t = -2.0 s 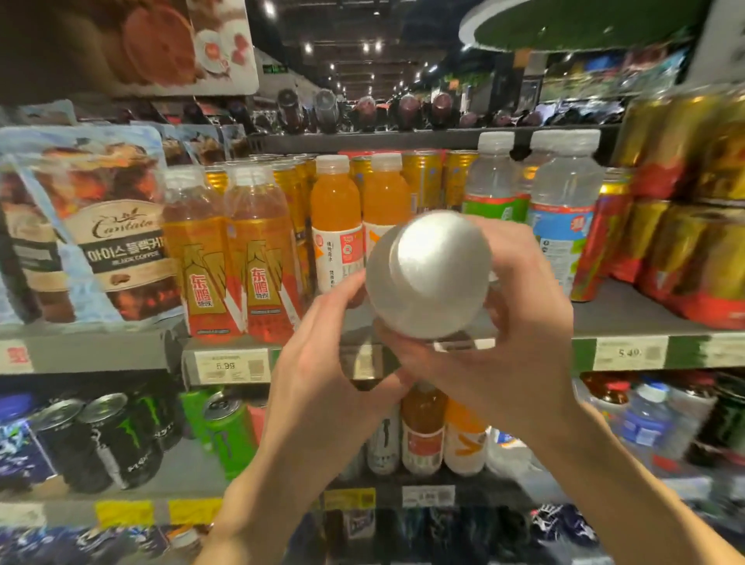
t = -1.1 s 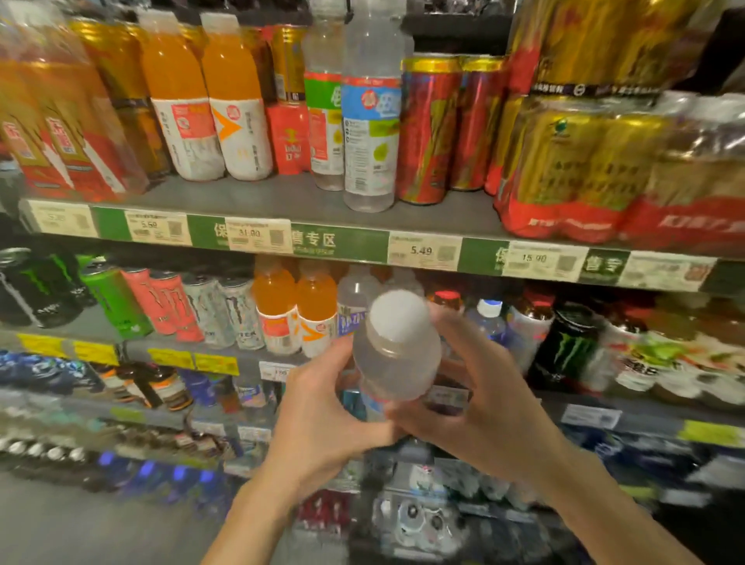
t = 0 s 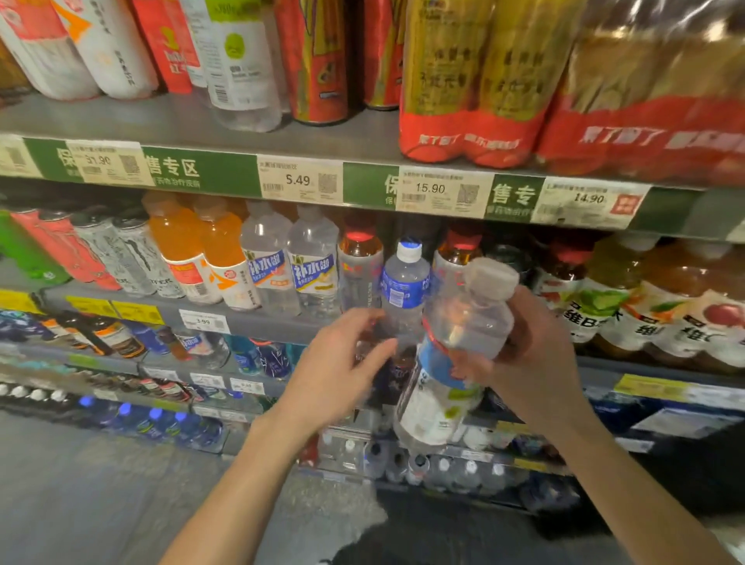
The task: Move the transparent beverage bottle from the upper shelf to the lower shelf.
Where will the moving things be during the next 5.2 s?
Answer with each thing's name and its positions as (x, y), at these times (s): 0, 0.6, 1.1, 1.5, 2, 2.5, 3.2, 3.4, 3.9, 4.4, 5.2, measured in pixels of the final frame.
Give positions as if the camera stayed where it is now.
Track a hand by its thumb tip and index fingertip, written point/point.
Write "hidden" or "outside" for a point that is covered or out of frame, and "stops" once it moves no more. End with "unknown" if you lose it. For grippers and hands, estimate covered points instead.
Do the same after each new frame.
clear bottle with white cap and blue, green and white label: (452, 361) (493, 348) (554, 342) (572, 339) (550, 333) (469, 284) (453, 275) (454, 275) (461, 263) stops
amber drink bottle with red cap and silver label: (454, 268) (454, 268) (459, 287) (456, 296) (442, 312) (346, 340) (326, 336) (321, 333) (328, 338) (535, 383) (646, 374)
left hand: (395, 342)/(390, 315) (430, 278)/(419, 235) (488, 251)/(448, 243) (482, 291)/(458, 263) (475, 312)/(436, 289) (353, 293)/(321, 298) (336, 285)/(306, 293) (334, 280)/(301, 289) (352, 287)/(321, 285) (602, 334)/(542, 325) (669, 408)/(644, 344)
right hand: (432, 360)/(465, 288) (472, 346)/(512, 286) (525, 350)/(579, 293) (544, 349)/(596, 299) (537, 342)/(560, 278) (448, 303)/(477, 243) (435, 269)/(470, 237) (441, 266)/(474, 231) (357, 339)/(359, 296) (534, 408)/(553, 326) (665, 401)/(710, 317)

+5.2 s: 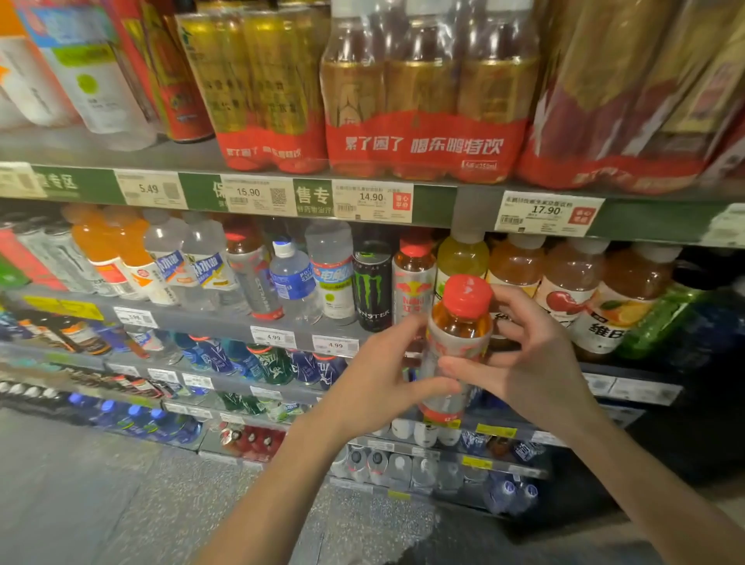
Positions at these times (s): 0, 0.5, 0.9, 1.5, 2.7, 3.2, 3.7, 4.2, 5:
amber drink bottle with red cap and silver label: (454, 352) (492, 342) (531, 343) (516, 332) (469, 295) (457, 296) (456, 292) stops
yellow vitamin drink bottle with lime label: (461, 266) (461, 266) (466, 291) (465, 303) (372, 351) (359, 340) (369, 328) (372, 314) (221, 344)
left hand: (460, 380)/(449, 325) (451, 296)/(445, 269) (491, 251)/(471, 238) (478, 298)/(466, 266) (380, 321)/(370, 293) (368, 306)/(357, 279) (377, 286)/(365, 262) (382, 259)/(368, 237) (193, 352)/(172, 261)
right hand: (439, 371)/(462, 296) (478, 359)/(504, 286) (550, 367)/(557, 285) (522, 354)/(549, 281) (453, 308)/(488, 254) (443, 298)/(466, 251) (460, 276)/(470, 243) (445, 302)/(440, 282) (195, 380)/(209, 303)

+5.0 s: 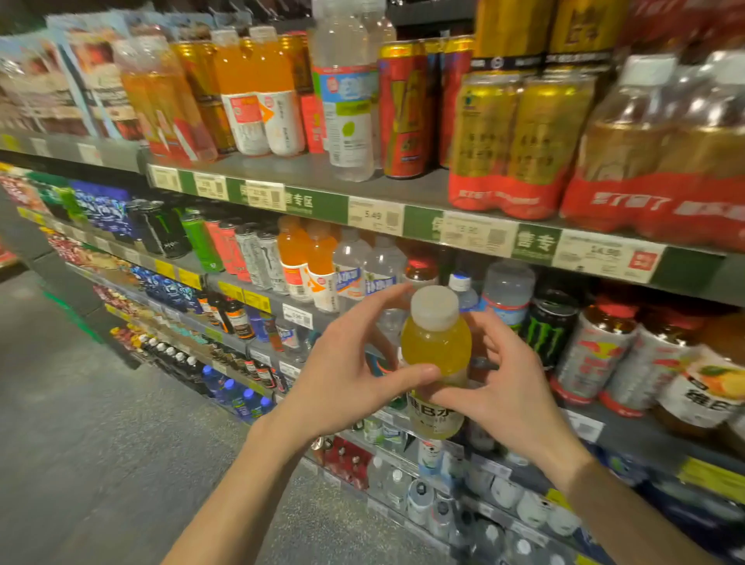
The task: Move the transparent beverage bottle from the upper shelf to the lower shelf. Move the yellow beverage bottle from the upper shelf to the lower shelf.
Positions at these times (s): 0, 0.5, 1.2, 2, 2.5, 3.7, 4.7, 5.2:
yellow vitamin drink bottle with lime label: (435, 365) (299, 335) (269, 314) (169, 341) (184, 341) (345, 415) (403, 428) (404, 408)
green sports drink bottle with nozzle cap: (397, 374) (397, 374) (397, 374) (397, 374) (397, 374) (397, 374) (397, 374) (368, 380)
left hand: (440, 370)/(423, 283) (303, 374)/(301, 304) (284, 349)/(281, 307) (180, 390)/(194, 345) (188, 384)/(202, 346) (343, 447)/(347, 411) (405, 384)/(386, 343) unknown
right hand: (419, 394)/(439, 325) (287, 360)/(314, 303) (266, 338)/(281, 297) (166, 369)/(183, 316) (173, 371)/(207, 328) (325, 429)/(346, 402) (386, 435)/(404, 411) (379, 421)/(402, 400)

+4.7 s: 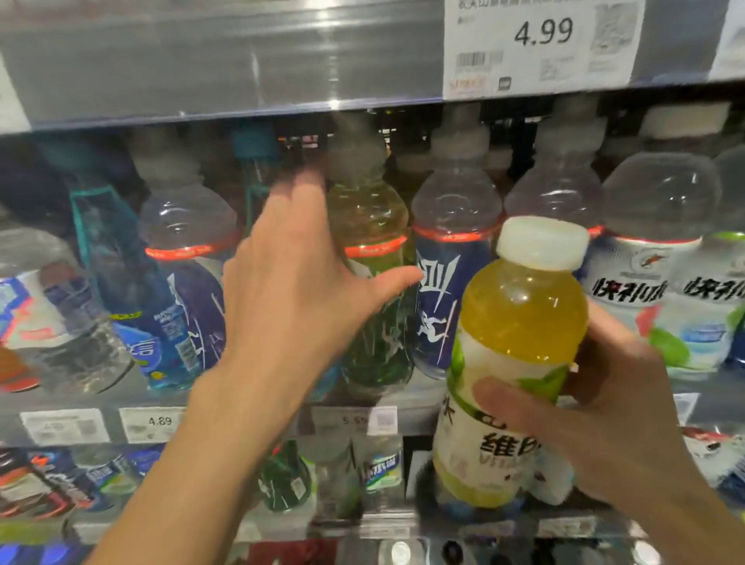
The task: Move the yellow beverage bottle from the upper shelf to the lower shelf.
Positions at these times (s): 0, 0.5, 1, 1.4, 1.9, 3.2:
yellow vitamin drink bottle with lime label: (508, 367) (493, 287) (387, 286) (369, 279) (375, 282) (379, 286)
green sports drink bottle with nozzle cap: (372, 274) (316, 312) (243, 362) (192, 398) (183, 408) (100, 400)
right hand: (496, 407)/(494, 304) (444, 360)/(485, 250) (328, 320)/(390, 257) (322, 292)/(398, 252) (350, 293)/(413, 264) outside/(57, 332)

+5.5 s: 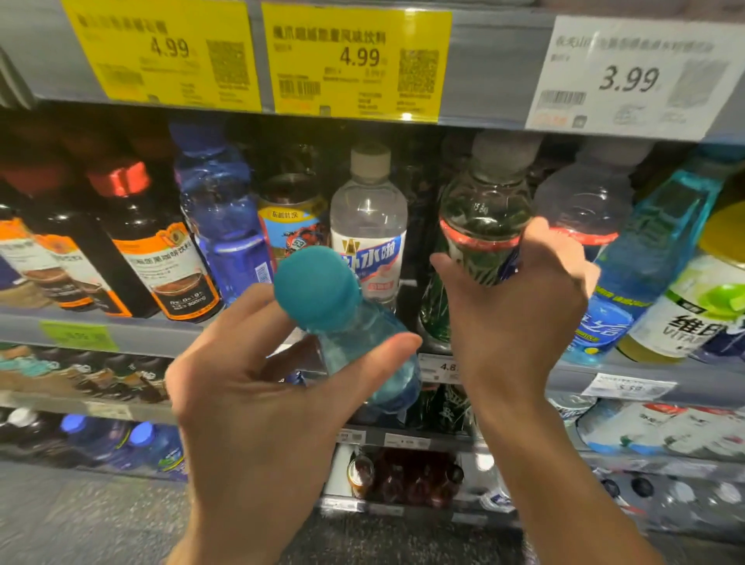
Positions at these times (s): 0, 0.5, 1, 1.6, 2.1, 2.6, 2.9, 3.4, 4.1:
green sports drink bottle with nozzle cap: (475, 245) (490, 314) stops
teal bottle with blue label: hidden hidden (512, 361) (729, 412) (632, 481) (545, 521) (535, 542) outside outside
right hand: (438, 245)/(497, 235) (442, 260)/(554, 207) (480, 440)/(501, 317) (684, 458)/(654, 354) (579, 508)/(594, 430) (511, 516)/(527, 469) (516, 528)/(522, 488) (502, 534)/(501, 483) (633, 553)/(653, 502)

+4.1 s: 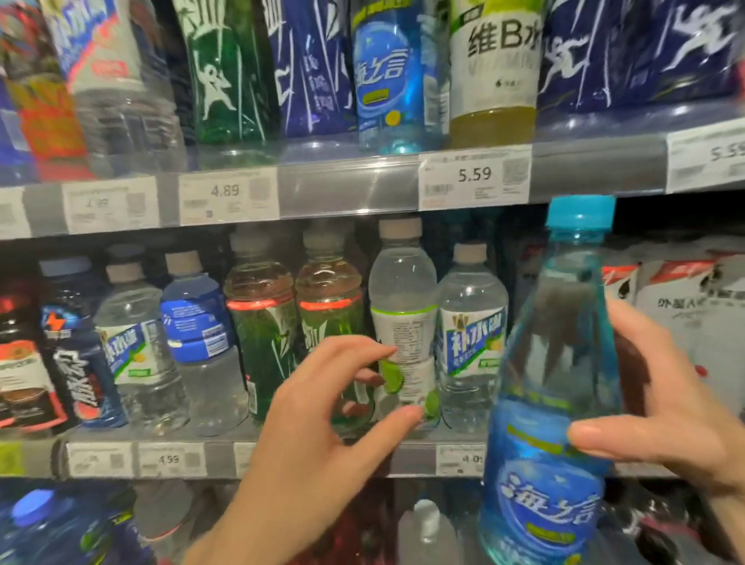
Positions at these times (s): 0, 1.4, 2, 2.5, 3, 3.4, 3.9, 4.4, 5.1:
teal bottle with blue label: (556, 390) (626, 327) (494, 327) (471, 336) (464, 286) stops
clear bottle with diagonal blue and green label: (470, 340) (454, 399) (370, 457) (384, 462) (398, 468) (375, 461) (393, 456) (333, 415) (273, 400)
left hand: (422, 416)/(406, 348) (488, 332)/(462, 278) (389, 361)/(375, 315) unknown
right hand: (580, 459)/(543, 291) (583, 364)/(610, 278) (465, 342)/(511, 283) (445, 334)/(486, 288) (485, 292)/(501, 293) (402, 475)/(359, 359) (383, 454)/(365, 357) (310, 408)/(321, 318) (240, 450)/(242, 355)

